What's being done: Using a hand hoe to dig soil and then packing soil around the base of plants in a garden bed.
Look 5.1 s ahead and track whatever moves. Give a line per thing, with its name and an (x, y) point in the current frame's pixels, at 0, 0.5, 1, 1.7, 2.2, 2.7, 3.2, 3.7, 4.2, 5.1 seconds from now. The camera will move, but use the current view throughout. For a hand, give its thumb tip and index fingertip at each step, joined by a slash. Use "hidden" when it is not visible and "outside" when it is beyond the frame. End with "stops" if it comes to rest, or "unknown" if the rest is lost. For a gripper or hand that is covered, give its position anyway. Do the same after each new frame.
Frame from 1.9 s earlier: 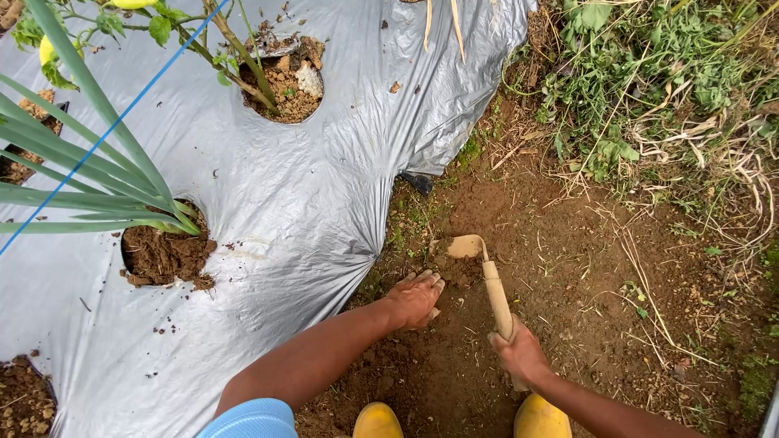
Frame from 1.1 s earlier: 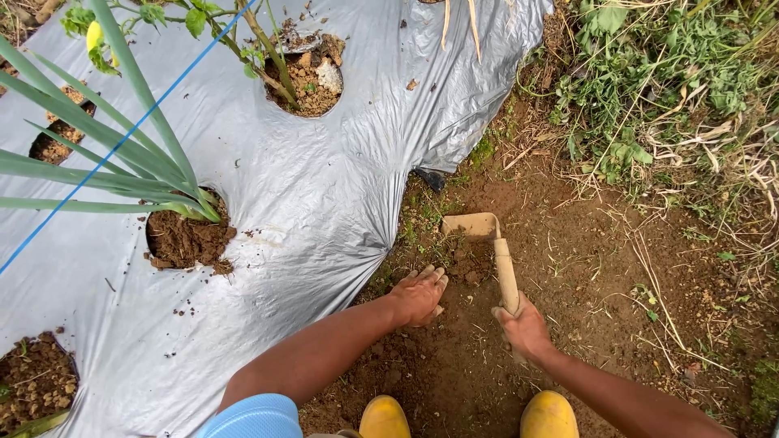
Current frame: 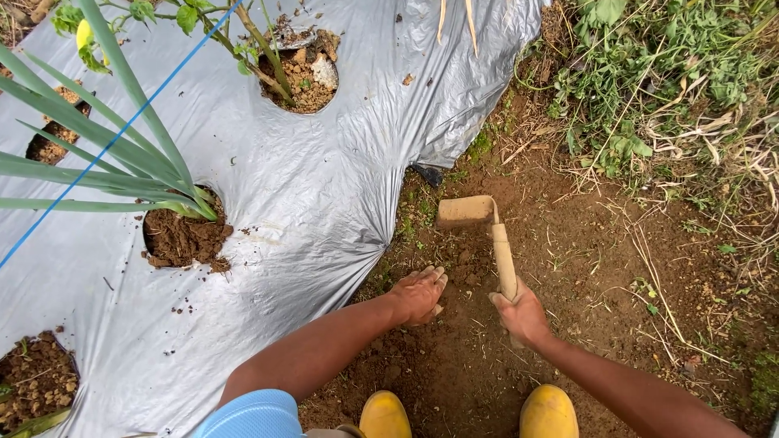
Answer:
hand hoe with wooden handle: (502, 247) (516, 278) (554, 197) (530, 283) (540, 209) (525, 270) (532, 230) (515, 281) (515, 224) (509, 266)
left hand: (441, 312)/(443, 279) (453, 317)/(460, 287) (463, 314)/(469, 284) (455, 313)/(463, 283) (455, 314)/(460, 285) (450, 314)/(456, 285) (449, 315)/(453, 287) (447, 313)/(450, 286) (444, 315)/(447, 287) (439, 316)/(442, 288)
right hand: (494, 296)/(499, 296) (540, 328)/(535, 313) (550, 222)/(545, 235) (533, 328)/(539, 319) (533, 235)/(528, 249) (523, 305)/(527, 317) (527, 264)/(525, 276) (518, 322)/(522, 330) (511, 262)/(511, 271) (512, 306)/(522, 312)

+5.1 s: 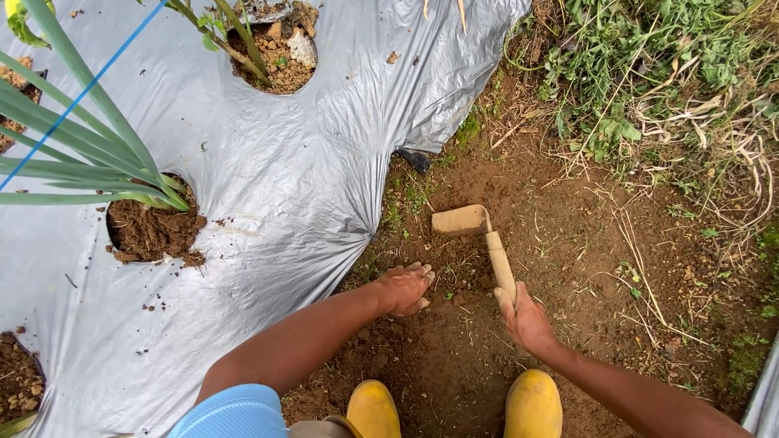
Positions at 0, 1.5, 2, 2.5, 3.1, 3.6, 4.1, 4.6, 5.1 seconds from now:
hand hoe with wooden handle: (498, 254) (547, 194) (528, 279) (534, 198) (519, 269) (521, 247) (518, 254) (515, 294) (510, 231)
left hand: (427, 306)/(430, 277) (441, 308)/(449, 277) (442, 308)/(450, 279) (442, 311)/(450, 282) (443, 310)/(451, 283) (442, 312)/(448, 285) (435, 311)/(442, 286) stops
right hand: (500, 294)/(510, 300) (541, 225)/(542, 240) (528, 320)/(532, 330) (526, 229)/(527, 240) (520, 310)/(522, 322) (517, 279)/(513, 287) (520, 291)/(521, 302) (519, 344)/(525, 334) (506, 265)/(509, 272)

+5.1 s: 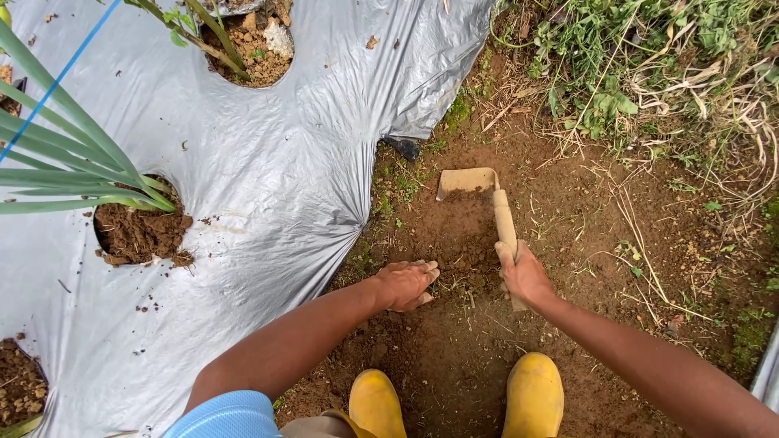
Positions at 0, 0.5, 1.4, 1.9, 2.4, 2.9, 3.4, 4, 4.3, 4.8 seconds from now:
hand hoe with wooden handle: (503, 213) (501, 276) (491, 260) (480, 251) (462, 255) (477, 261) (537, 264) (533, 210) (531, 248) (557, 179)
left hand: (429, 299)/(438, 271) (425, 300)/(431, 273) (431, 327)/(437, 295) (426, 322)/(431, 289) (429, 322)/(433, 291) (445, 331)/(451, 296) (454, 330)/(467, 292) (437, 300)/(438, 271) (439, 298)/(440, 269) (458, 297)/(458, 270)
right hand: (500, 248)/(504, 254) (513, 318)/(522, 308) (510, 299)/(516, 304) (493, 296)/(507, 288) (478, 294)/(489, 291) (519, 294)/(516, 287) (566, 302)/(561, 274) (530, 244)/(536, 260) (529, 286)/(534, 301) (551, 211)/(547, 225)

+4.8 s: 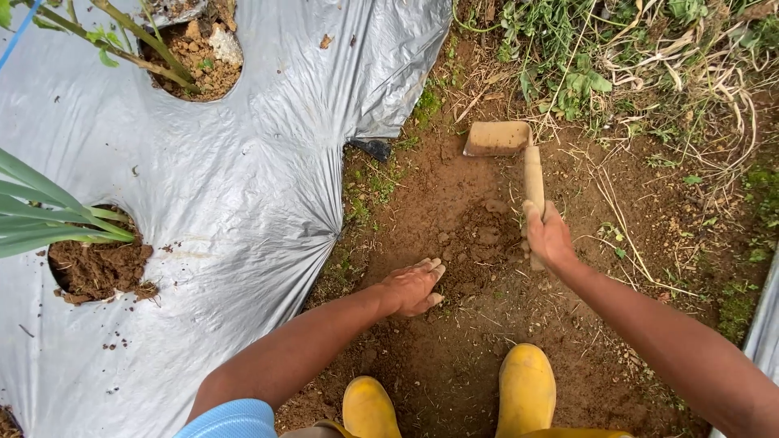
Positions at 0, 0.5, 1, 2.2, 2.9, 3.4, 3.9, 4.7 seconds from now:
hand hoe with wooden handle: (533, 169) (533, 222) (548, 189) (532, 172) (526, 211) (526, 252) (519, 276) (547, 213)
left hand: (442, 299)/(441, 269) (435, 300)/(433, 269) (436, 306)/(432, 274) (435, 308)/(430, 279) (432, 306)/(429, 277) (432, 306)/(428, 278) (436, 304)/(434, 273) (474, 324)/(441, 268)
right hand: (529, 203)/(527, 216) (532, 258)/(534, 273) (544, 224)/(539, 237) (532, 205)/(531, 216) (524, 247)/(522, 255) (524, 294)/(527, 304) (529, 324)/(536, 324) (494, 303)/(485, 263)

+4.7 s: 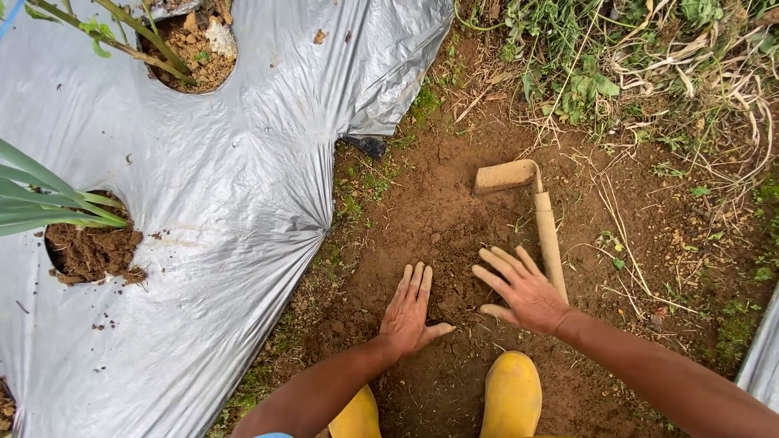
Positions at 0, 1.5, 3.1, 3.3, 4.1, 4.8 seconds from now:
handful of dark brown soil: (465, 274) (474, 240) hidden (462, 267) (227, 23) (166, 21)
left hand: (457, 326)/(428, 267) (460, 239)/(460, 222) (287, 192)/(297, 170) (236, 162)/(237, 136) (188, 83)/(176, 89) (171, 81)/(168, 79)
right hand: (479, 306)/(472, 265) (473, 230)/(466, 221) unknown

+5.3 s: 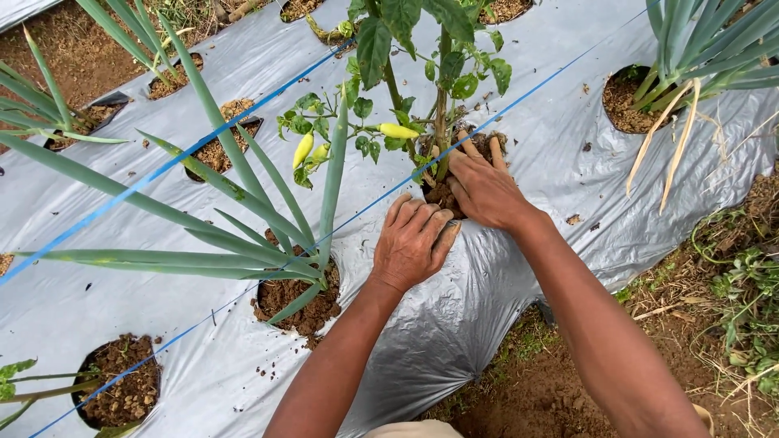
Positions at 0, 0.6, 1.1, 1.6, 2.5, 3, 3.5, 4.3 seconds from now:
left hand: (459, 225)/(452, 215) (452, 221)/(447, 209) (455, 220)/(448, 211) (454, 221)/(452, 205) (460, 225)/(457, 214) (455, 221)/(454, 211) (466, 231)/(458, 223) (553, 294)/(548, 285)
right hand: (446, 181)/(440, 161) (451, 229)/(435, 193) (472, 203)/(470, 190) (470, 218)/(457, 212) (482, 207)/(480, 203) (476, 213)/(466, 211) (485, 247)/(474, 227) (682, 399)/(683, 381)

